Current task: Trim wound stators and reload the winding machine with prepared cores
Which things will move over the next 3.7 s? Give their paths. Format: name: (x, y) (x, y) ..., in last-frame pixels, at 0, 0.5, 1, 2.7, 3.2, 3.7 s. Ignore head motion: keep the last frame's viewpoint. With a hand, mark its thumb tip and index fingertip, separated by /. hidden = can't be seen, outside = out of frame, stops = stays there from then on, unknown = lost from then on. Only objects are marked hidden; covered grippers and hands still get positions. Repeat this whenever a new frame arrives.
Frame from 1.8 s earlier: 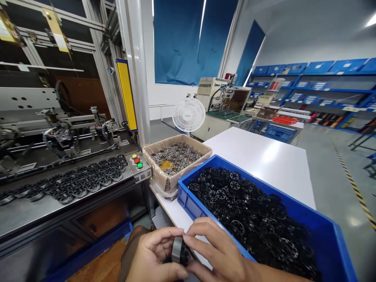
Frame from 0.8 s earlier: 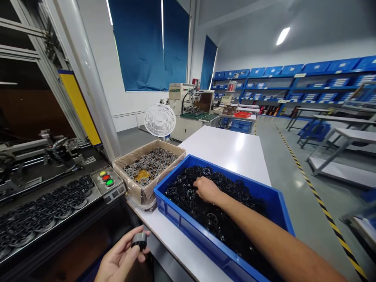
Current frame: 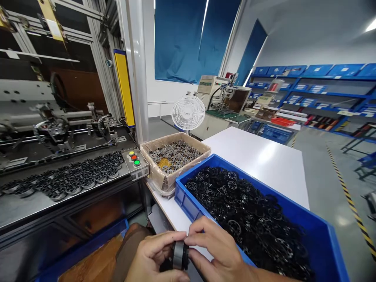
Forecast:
black plastic end cap: (186, 257) (179, 259) (179, 264) hidden hidden hidden
left hand: outside/(184, 237) outside/(179, 235) outside/(183, 234) (157, 155)/(157, 150) (168, 153)/(165, 149) (175, 236)/(176, 212)
right hand: (196, 245)/(185, 243) (192, 258)/(181, 249) (188, 266)/(179, 254) (213, 205)/(204, 202) unknown

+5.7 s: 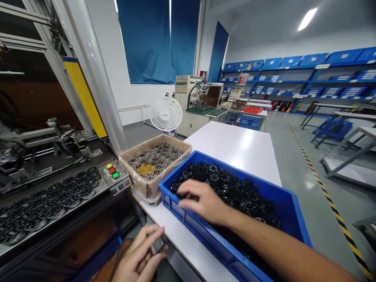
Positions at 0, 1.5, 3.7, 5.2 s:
right hand: (177, 211)/(177, 202) (167, 262)/(157, 246) (192, 196)/(191, 194) (169, 243)/(157, 247)

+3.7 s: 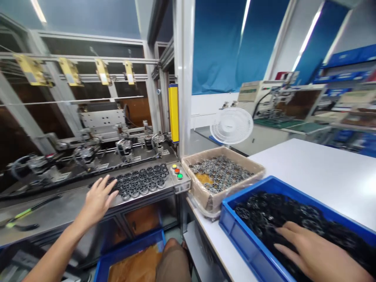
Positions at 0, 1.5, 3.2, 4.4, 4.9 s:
black plastic end cap: hidden outside outside (220, 281) outside
left hand: (117, 188)/(118, 181) outside/(218, 262) outside/(236, 263) outside/(233, 267) outside/(241, 271)
right hand: (273, 241)/(268, 236) outside (258, 265)/(256, 243) unknown

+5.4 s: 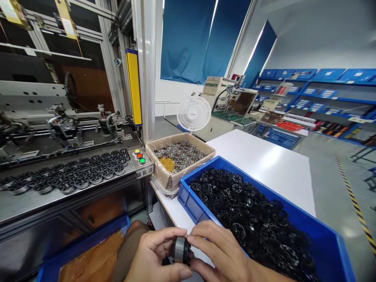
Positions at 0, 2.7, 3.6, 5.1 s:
silver stator core: hidden hidden (141, 222) (179, 248)
black plastic end cap: hidden hidden (205, 196) (188, 250)
left hand: (189, 278)/(186, 232) (179, 173)/(178, 170) (149, 240)/(141, 214) (190, 272)/(185, 231)

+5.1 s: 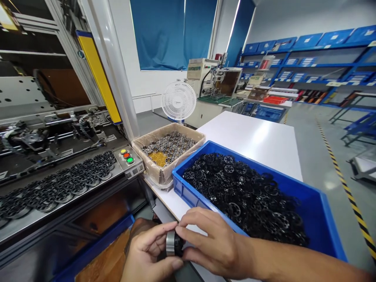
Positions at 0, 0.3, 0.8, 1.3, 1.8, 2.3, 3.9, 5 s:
silver stator core: (170, 243) (174, 241) (166, 237) (158, 233) (180, 247) (173, 246) (101, 223) hidden
black plastic end cap: (179, 244) (181, 242) (167, 239) (153, 235) (174, 247) (168, 246) hidden hidden
black plastic end cap: hidden hidden hidden (189, 209) (186, 248) (180, 248) hidden hidden
left hand: (183, 264)/(177, 224) (181, 252)/(181, 220) (168, 243)/(171, 218) (167, 253)/(163, 210) (193, 272)/(185, 225) (184, 268)/(179, 227) (98, 232)/(104, 212) (158, 158)/(157, 154)
right hand: (186, 254)/(178, 231) (185, 251)/(181, 224) (205, 181)/(207, 179) (197, 204)/(191, 200) (196, 238)/(183, 237) (191, 247)/(180, 236) unknown

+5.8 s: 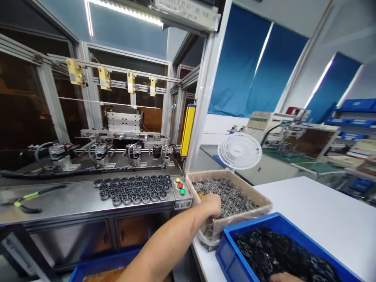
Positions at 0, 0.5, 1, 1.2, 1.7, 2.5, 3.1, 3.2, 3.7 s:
left hand: (224, 209)/(221, 202) outside/(213, 275) outside outside outside outside outside outside outside

